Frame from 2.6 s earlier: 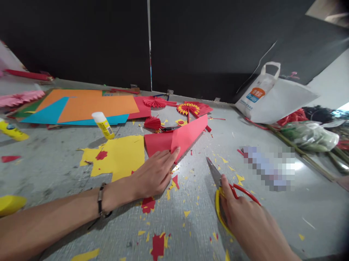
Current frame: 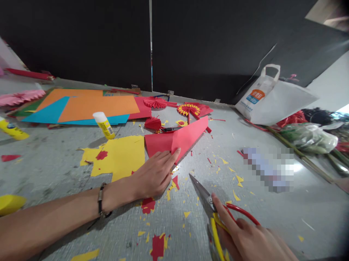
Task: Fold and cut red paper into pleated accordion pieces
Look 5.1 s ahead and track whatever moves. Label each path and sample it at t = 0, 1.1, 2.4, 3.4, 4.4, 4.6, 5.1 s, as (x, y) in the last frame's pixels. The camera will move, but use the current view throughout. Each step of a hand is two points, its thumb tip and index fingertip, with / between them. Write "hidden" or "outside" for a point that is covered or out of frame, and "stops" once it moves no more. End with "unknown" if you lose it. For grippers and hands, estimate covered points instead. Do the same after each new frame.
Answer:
scissors with red and yellow handles: (216, 210) (210, 177) (214, 172) (199, 199) (194, 200) (193, 199) (192, 193)
large red paper sheet: (179, 141) (175, 133) (176, 134) (175, 133) (171, 125) stops
left hand: (172, 170)/(182, 152) (165, 162)/(176, 139) (165, 164)/(176, 139) (160, 163)/(177, 140) (154, 151)/(162, 129) stops
right hand: (229, 224)/(214, 192) (215, 189)/(207, 172) (214, 182)/(209, 168) (205, 211)/(191, 187) (204, 217)/(190, 185) (204, 216)/(190, 185) (200, 201)/(190, 177)

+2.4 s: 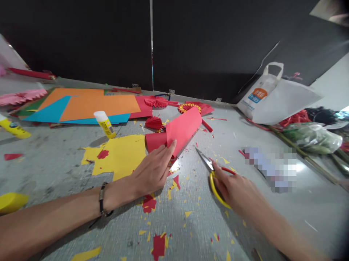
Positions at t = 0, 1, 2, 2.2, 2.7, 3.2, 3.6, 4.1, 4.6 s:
scissors with red and yellow handles: (215, 172) (200, 199) (195, 200) (194, 199) (193, 192) (197, 204) (196, 200) (199, 197) (193, 207)
large red paper sheet: (177, 133) (176, 133) (172, 124) (172, 124) (171, 124) (172, 126) (172, 126) (173, 127) (176, 128)
left hand: (166, 163)/(177, 139) (161, 163)/(178, 140) (155, 150)/(163, 128) (156, 150)/(164, 129) (156, 151)/(165, 129) (157, 152)/(167, 130) (157, 153)/(168, 131) (158, 153)/(168, 131) (161, 156)/(174, 134)
right hand: (216, 182)/(210, 168) (206, 211)/(192, 187) (205, 217)/(191, 185) (205, 216)/(191, 185) (201, 201)/(191, 177) (210, 220)/(191, 189) (203, 210)/(191, 184) (207, 206)/(193, 181) (208, 221)/(190, 193)

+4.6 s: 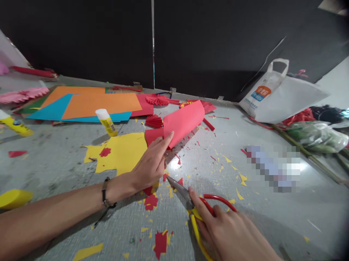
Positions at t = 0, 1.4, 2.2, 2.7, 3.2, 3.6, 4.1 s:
scissors with red and yellow handles: (195, 205) (200, 216) (198, 217) (196, 218) (194, 221) (196, 211) (200, 198)
right hand: (210, 219)/(192, 191) (213, 227)/(195, 199) (214, 224)/(195, 194) (209, 228)/(189, 198) (206, 233)/(188, 205) (211, 222)/(190, 194) (217, 217)/(195, 185)

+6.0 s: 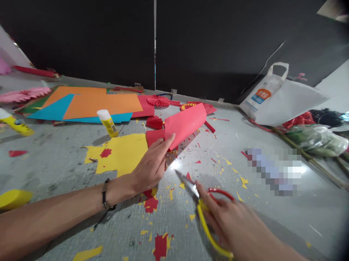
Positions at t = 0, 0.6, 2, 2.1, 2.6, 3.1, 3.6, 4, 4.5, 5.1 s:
scissors with red and yellow handles: (202, 199) (199, 205) (209, 173) (207, 181) (212, 168) (214, 174) (202, 195) (210, 198) (258, 162) (221, 164)
large red paper sheet: (180, 128) (179, 127) (180, 127) (179, 129) (180, 127) (180, 127) (179, 129) (181, 129) (190, 148) (190, 148)
left hand: (163, 154)/(176, 134) (163, 154)/(176, 135) (163, 155)/(177, 135) (163, 154)/(177, 135) (163, 155)/(177, 135) (163, 155)/(177, 135) (163, 155)/(177, 135) (166, 157)/(180, 136) (176, 173)/(187, 172) (181, 178)/(185, 178)
right hand: (211, 210)/(193, 183) (209, 213)/(193, 188) (212, 189)/(204, 170) (211, 188)/(202, 170) (212, 184)/(204, 167) (214, 186)/(205, 169) (209, 186)/(199, 169) (214, 197)/(202, 176) (256, 169)/(255, 153) (227, 171)/(220, 159)

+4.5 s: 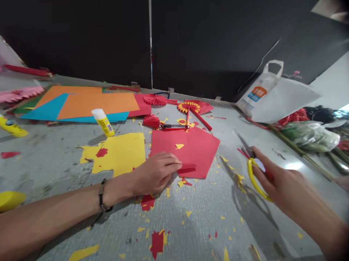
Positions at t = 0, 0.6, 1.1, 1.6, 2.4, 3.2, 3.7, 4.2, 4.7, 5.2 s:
scissors with red and yellow handles: (254, 159) (219, 162) (222, 160) stops
small red paper sheet with pleated edge: (181, 165) (182, 167) (184, 167) (178, 164) (179, 165) (191, 151) (190, 160) (190, 162) (190, 161) (191, 158)
left hand: (174, 171)/(184, 170) (178, 176)/(183, 176) (181, 179)/(190, 177) (184, 192)/(192, 179) (183, 195)/(197, 180) (177, 185)/(191, 185) (178, 178)/(183, 182) (177, 179)/(183, 183) (180, 181)/(183, 182) (180, 176)/(181, 175)
right hand: (253, 166)/(252, 151) (224, 169)/(218, 158) (197, 180)/(190, 176) (211, 173)/(199, 174) (196, 174)/(199, 171) (203, 174)/(196, 175) (202, 181)/(192, 176) (201, 182)/(191, 181) (196, 183)/(190, 182) (200, 179)/(193, 177)

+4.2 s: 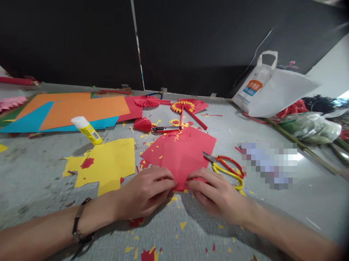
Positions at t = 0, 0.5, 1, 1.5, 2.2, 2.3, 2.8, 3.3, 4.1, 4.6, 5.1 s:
small red paper sheet with pleated edge: (182, 168) (183, 167) (183, 164) (184, 166) (179, 176) (179, 176) (182, 174) stops
left hand: (168, 189)/(176, 192) (172, 190)/(176, 190) (172, 184)/(173, 183) (169, 185)/(172, 190) (172, 198)/(175, 202) (173, 197)/(176, 202) (171, 186)/(173, 189) (172, 188)/(174, 191) (169, 181)/(174, 186) (171, 182)/(177, 182) (169, 174)/(171, 174)
right hand: (196, 190)/(184, 189) (190, 191)/(184, 190) (195, 185)/(187, 184) (188, 191)/(180, 188) (192, 199)/(180, 196) (191, 202)/(180, 197) (192, 187)/(189, 189) (191, 190)/(189, 192) (194, 186)/(192, 181) (193, 187)/(189, 185) (196, 177)/(195, 174)

